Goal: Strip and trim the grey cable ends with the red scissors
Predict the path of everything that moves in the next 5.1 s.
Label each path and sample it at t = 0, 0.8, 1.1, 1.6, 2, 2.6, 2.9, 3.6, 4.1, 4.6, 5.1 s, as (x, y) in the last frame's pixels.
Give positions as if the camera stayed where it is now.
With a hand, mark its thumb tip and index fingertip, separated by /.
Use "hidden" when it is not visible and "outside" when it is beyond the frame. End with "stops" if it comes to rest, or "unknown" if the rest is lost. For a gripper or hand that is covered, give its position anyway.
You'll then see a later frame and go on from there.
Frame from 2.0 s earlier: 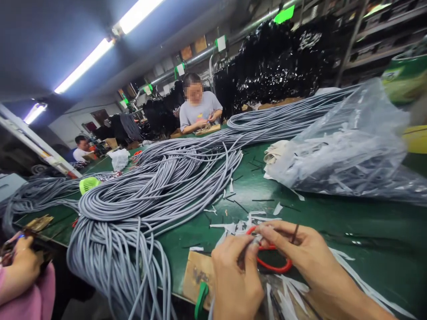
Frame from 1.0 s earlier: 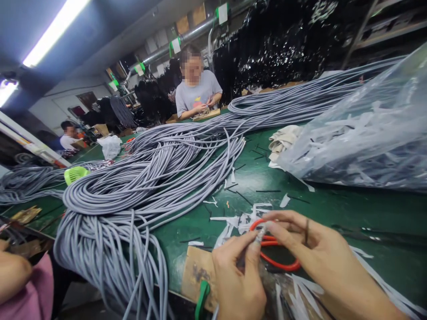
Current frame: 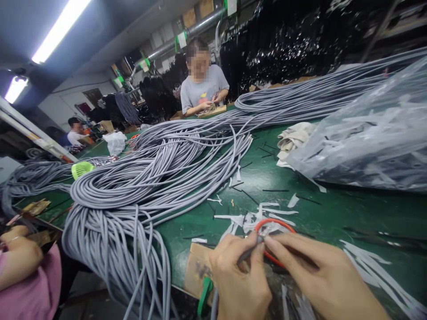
grey cable: (250, 248) (251, 239) (251, 240) (250, 242) (253, 241) (270, 252) (266, 246) (264, 245) (260, 241) (268, 250) (272, 252)
left hand: (252, 243)/(266, 242) (247, 238)/(257, 239) (247, 238)/(259, 239) (240, 235)/(253, 233) (263, 236)/(266, 240) (272, 247)/(264, 268) (272, 242)/(265, 258) (272, 241)/(265, 266) (266, 241)/(260, 230) (278, 250)/(269, 244) (273, 248)/(287, 249)
right hand: (264, 240)/(257, 250) (279, 238)/(267, 244) (283, 237)/(274, 245) (273, 267)/(267, 278) (265, 236)/(258, 237) (271, 251)/(271, 254) (273, 239)/(276, 252) (274, 235)/(259, 203) (263, 233)/(262, 220) (279, 231)/(270, 234) (268, 228)/(291, 258)

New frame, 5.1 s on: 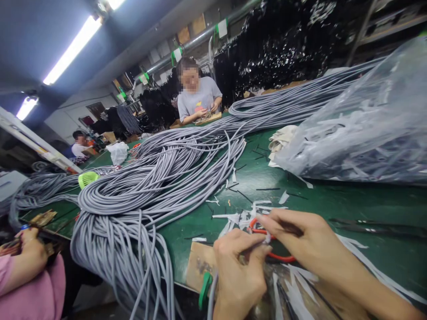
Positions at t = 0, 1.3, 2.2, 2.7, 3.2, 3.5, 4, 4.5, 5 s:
grey cable: (259, 241) (242, 238) (264, 249) (241, 236) (280, 264) (250, 235) (250, 238) (246, 238) (247, 238)
left hand: (261, 239)/(273, 239) (245, 231)/(252, 229) (258, 241)/(270, 240) (245, 234)/(252, 230) (268, 247)/(279, 250) (254, 229)/(258, 234) (256, 236)/(257, 234) (255, 230)/(261, 232) (249, 235)/(250, 233)

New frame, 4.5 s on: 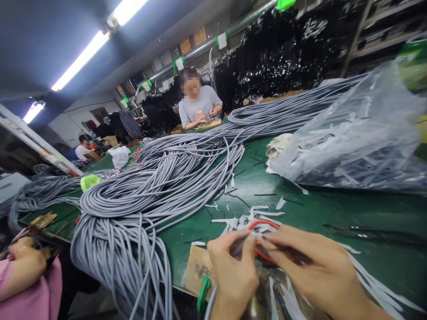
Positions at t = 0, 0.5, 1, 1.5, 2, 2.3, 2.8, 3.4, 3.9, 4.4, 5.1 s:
red-handled scissors: (262, 238) (262, 238) (262, 238) (262, 238) (262, 238) (262, 238) (262, 238) (268, 239) (265, 252) (268, 256) (281, 238)
grey cable: (244, 240) (245, 240) (241, 239) (241, 240) (257, 253) (249, 237) (249, 240) (227, 255) (229, 253) (233, 252) (241, 246)
left hand: (253, 233)/(259, 235) (246, 236)/(248, 236) (247, 233)/(250, 235) (245, 239)/(253, 235) (260, 249)/(264, 255) (250, 234)/(244, 219) (242, 242)/(252, 234) (226, 242)/(237, 261) (226, 244)/(245, 268) (235, 250)/(256, 271) (255, 241)/(248, 225)
right hand: (269, 231)/(260, 242) (256, 214)/(266, 230) (269, 234)/(262, 243) (265, 234)/(256, 244) (259, 224)/(277, 247) (258, 221)/(268, 241) (291, 212)/(296, 223) (276, 236)/(270, 240) (248, 255)/(251, 242) (250, 260)/(276, 262) (249, 239)/(263, 237)

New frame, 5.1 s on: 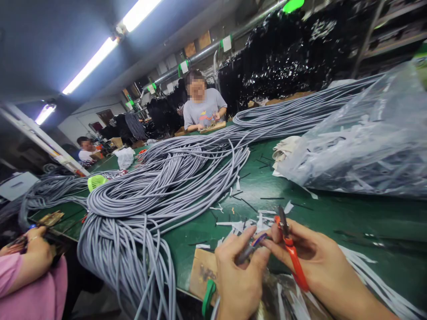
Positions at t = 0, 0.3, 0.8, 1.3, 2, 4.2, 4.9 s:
red-handled scissors: (289, 244) (288, 249) (286, 241) (273, 247) (272, 264) (274, 238) (262, 232)
grey cable: (247, 251) (244, 245) (251, 247) (229, 244) (233, 251) outside hidden
left hand: (261, 246)/(254, 229) (253, 237)/(257, 235) (251, 249)/(256, 244) (234, 241)/(235, 253) (237, 242)/(224, 238) outside (130, 201)/(133, 200)
right hand: (255, 243)/(270, 242) (254, 247)/(268, 245) (255, 241)/(272, 244) (253, 249)/(269, 255) (276, 254)/(274, 269) (281, 236)/(294, 257) (273, 227)/(268, 231)

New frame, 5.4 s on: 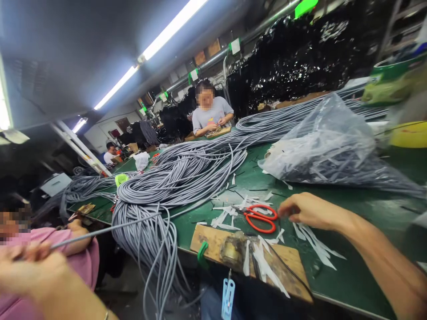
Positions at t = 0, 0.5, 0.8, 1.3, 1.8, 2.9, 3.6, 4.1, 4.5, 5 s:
grey cable: (169, 207) (197, 213) (230, 206) (240, 206) (237, 208) (235, 207) (233, 207) (230, 207) (233, 205) (234, 206)
right hand: (288, 215)/(281, 219) (268, 215)/(271, 218) (251, 188)/(251, 192) (240, 196)/(242, 203) (238, 198)/(240, 204) (238, 200)/(241, 216) (244, 201)/(239, 209) (240, 209)/(232, 219) (246, 196)/(243, 205) (246, 197)/(243, 207)

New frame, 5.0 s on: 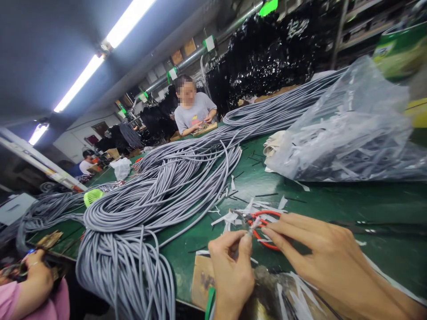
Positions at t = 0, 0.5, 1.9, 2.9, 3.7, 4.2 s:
grey cable: (248, 233) (253, 240) (252, 236) (256, 245) (249, 243) (255, 244)
left hand: (247, 232)/(248, 236) (245, 231)/(244, 231) (260, 230)/(256, 238) (259, 245)/(248, 233) (245, 229)/(251, 248) (261, 237)/(250, 242)
right hand: (270, 224)/(262, 234) (265, 247)/(263, 264) (263, 226)/(256, 229) (258, 220)/(258, 230) (252, 232)/(245, 234) (257, 231)/(251, 229)

